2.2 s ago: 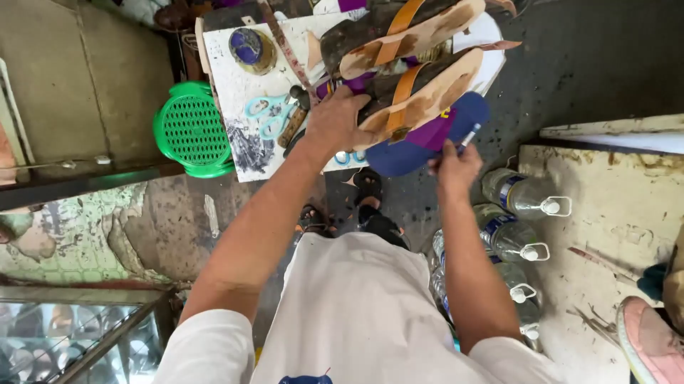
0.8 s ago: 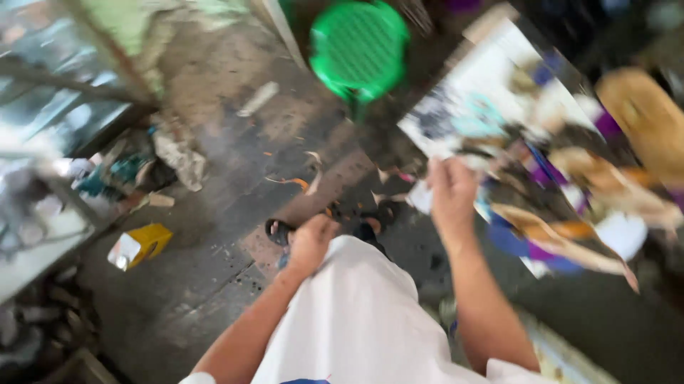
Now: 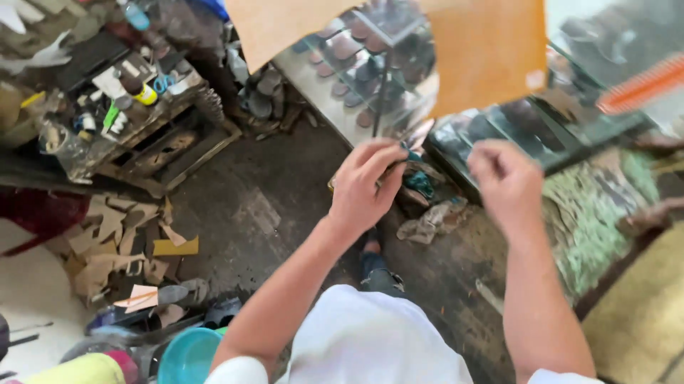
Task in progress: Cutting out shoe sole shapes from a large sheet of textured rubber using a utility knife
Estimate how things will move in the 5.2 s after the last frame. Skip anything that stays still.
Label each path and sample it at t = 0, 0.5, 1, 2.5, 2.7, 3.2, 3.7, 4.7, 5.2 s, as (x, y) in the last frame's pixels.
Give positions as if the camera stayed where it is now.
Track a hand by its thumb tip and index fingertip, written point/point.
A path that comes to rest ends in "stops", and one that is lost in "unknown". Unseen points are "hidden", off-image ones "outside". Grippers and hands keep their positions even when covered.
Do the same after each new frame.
large tan rubber sheet: (449, 37) (449, 37) outside outside outside outside outside outside outside
red and black utility knife: hidden outside outside (508, 4) (503, 0) (491, 5) (438, 78) (398, 95) (397, 96)
left hand: (404, 165)/(408, 157) (392, 29)/(406, 11) outside outside (393, 23)/outside (403, 26)/(387, 29) (412, 37)/(398, 37) stops
right hand: (474, 156)/(475, 151) outside outside (475, 4)/(491, 8) outside/(492, 0) (487, 3)/(484, 14) (422, 76)/(427, 87) (389, 87)/(403, 103) (387, 90)/(403, 102)

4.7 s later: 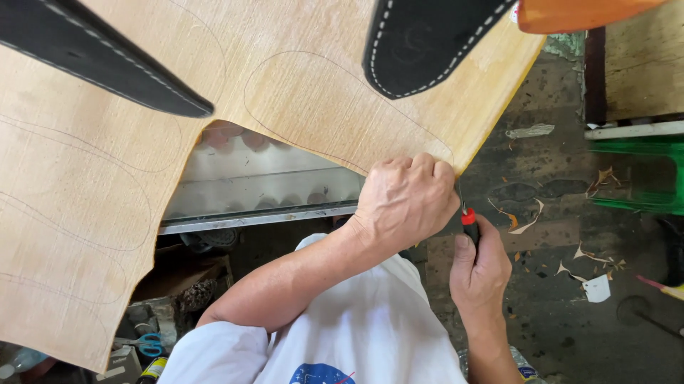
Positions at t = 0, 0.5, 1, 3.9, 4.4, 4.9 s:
red and black utility knife: (470, 224) (469, 225) (471, 213) outside outside outside
right hand: (464, 237)/(472, 217) (460, 237)/(474, 218) (464, 227)/(475, 210) outside outside outside

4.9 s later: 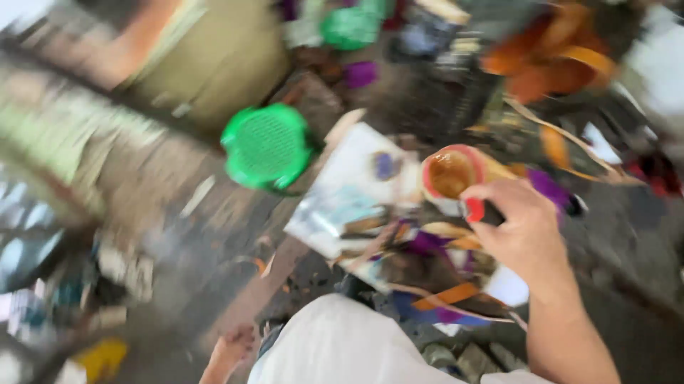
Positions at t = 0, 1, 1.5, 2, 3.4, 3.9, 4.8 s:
red and black utility knife: (481, 211) outside outside outside outside outside outside
tape roll with red dispenser: (453, 177) outside outside outside hidden hidden hidden
left hand: (251, 339)/(256, 331) outside outside outside outside outside outside
right hand: (473, 213)/(467, 206) outside outside outside outside outside outside

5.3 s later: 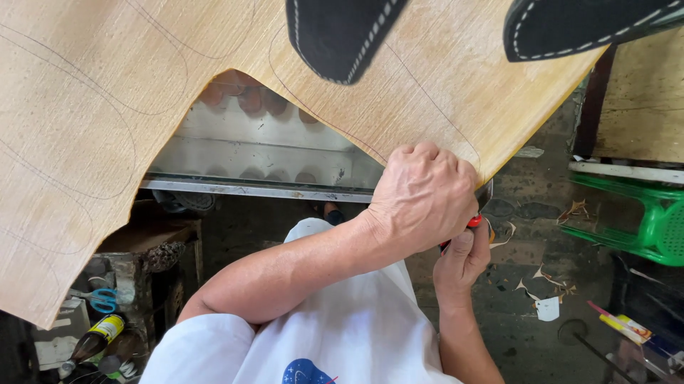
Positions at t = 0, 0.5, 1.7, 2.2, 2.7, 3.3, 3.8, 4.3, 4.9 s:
large tan rubber sheet: (230, 48) (203, 54) (239, 56) (224, 58) (249, 55) (261, 57) (252, 57) (258, 50) (233, 55)
red and black utility knife: (474, 221) (481, 212) (494, 192) (494, 183) (492, 170) (491, 161) (491, 151) (480, 138) (475, 137)
left hand: (462, 198)/(446, 190) (461, 200)/(451, 189) (461, 193)/(449, 189) (464, 191)/(449, 190) (473, 187)/(449, 190) (482, 187)/(449, 192) (469, 185)/(445, 197) (465, 187)/(432, 206) (501, 136)/(504, 111)
right hand: (476, 234)/(454, 221) (474, 226)/(478, 199) (491, 207)/(484, 183) (497, 193)/(483, 172) (502, 181)/(485, 178) (503, 173)/(492, 185) (507, 159)/(502, 192) (491, 147)/(500, 191) (485, 167)/(505, 193)

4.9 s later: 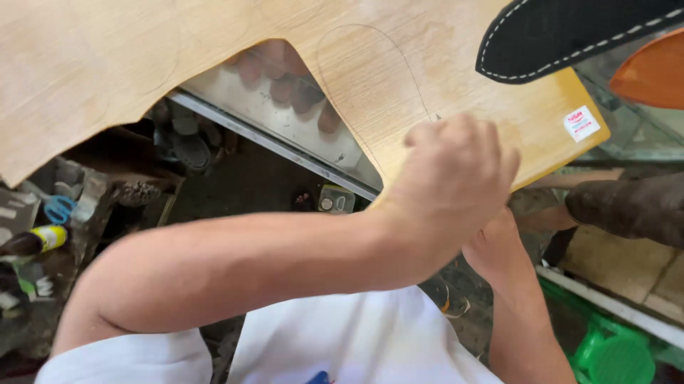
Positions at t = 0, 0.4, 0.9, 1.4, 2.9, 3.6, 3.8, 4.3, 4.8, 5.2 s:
large tan rubber sheet: (289, 23) (296, 25) (285, 13) (288, 13) outside (272, 1) outside (260, 7) (257, 3) outside
red and black utility knife: (454, 174) (452, 171) (460, 179) (452, 157) (439, 103) (439, 107) (434, 100) (436, 96) (438, 80) (430, 67)
left hand: (471, 167)/(479, 148) (414, 172)/(396, 174) (419, 170)/(387, 178) (413, 169)/(377, 170) (370, 159)/(330, 155) (415, 121)/(416, 90) (391, 124)/(367, 121) (398, 121)/(354, 115) (392, 124)/(351, 122) (373, 118)/(343, 124)
right hand: (454, 204)/(463, 233) (452, 199)/(452, 223) (448, 200)/(468, 180) (443, 174)/(459, 145) (438, 119)/(452, 90) (428, 118)/(442, 74) (430, 134)/(461, 91) (438, 110)/(474, 79) (440, 100)/(461, 52) (442, 93)/(456, 44)

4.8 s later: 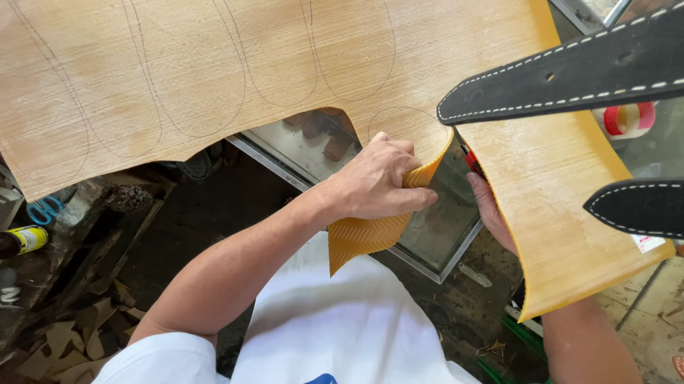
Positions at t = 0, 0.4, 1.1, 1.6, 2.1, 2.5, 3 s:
large tan rubber sheet: (326, 75) (328, 69) (304, 64) (322, 38) (333, 61) (357, 38) (383, 28)
red and black utility knife: (471, 160) (465, 146) (452, 132) (465, 156) (443, 290) (480, 306) (619, 305)
left hand: (434, 199)/(394, 190) (424, 198)/(393, 196) (414, 200)/(380, 199) (414, 188)/(390, 186) (429, 253)/(402, 205) (408, 165)/(443, 148) (457, 160)/(477, 122)
right hand: (471, 177)/(497, 142) (472, 170)/(492, 132) (451, 143)/(457, 113) (464, 199)/(476, 166) (423, 299)/(429, 294) (475, 299)/(466, 288) (582, 270)/(587, 269)

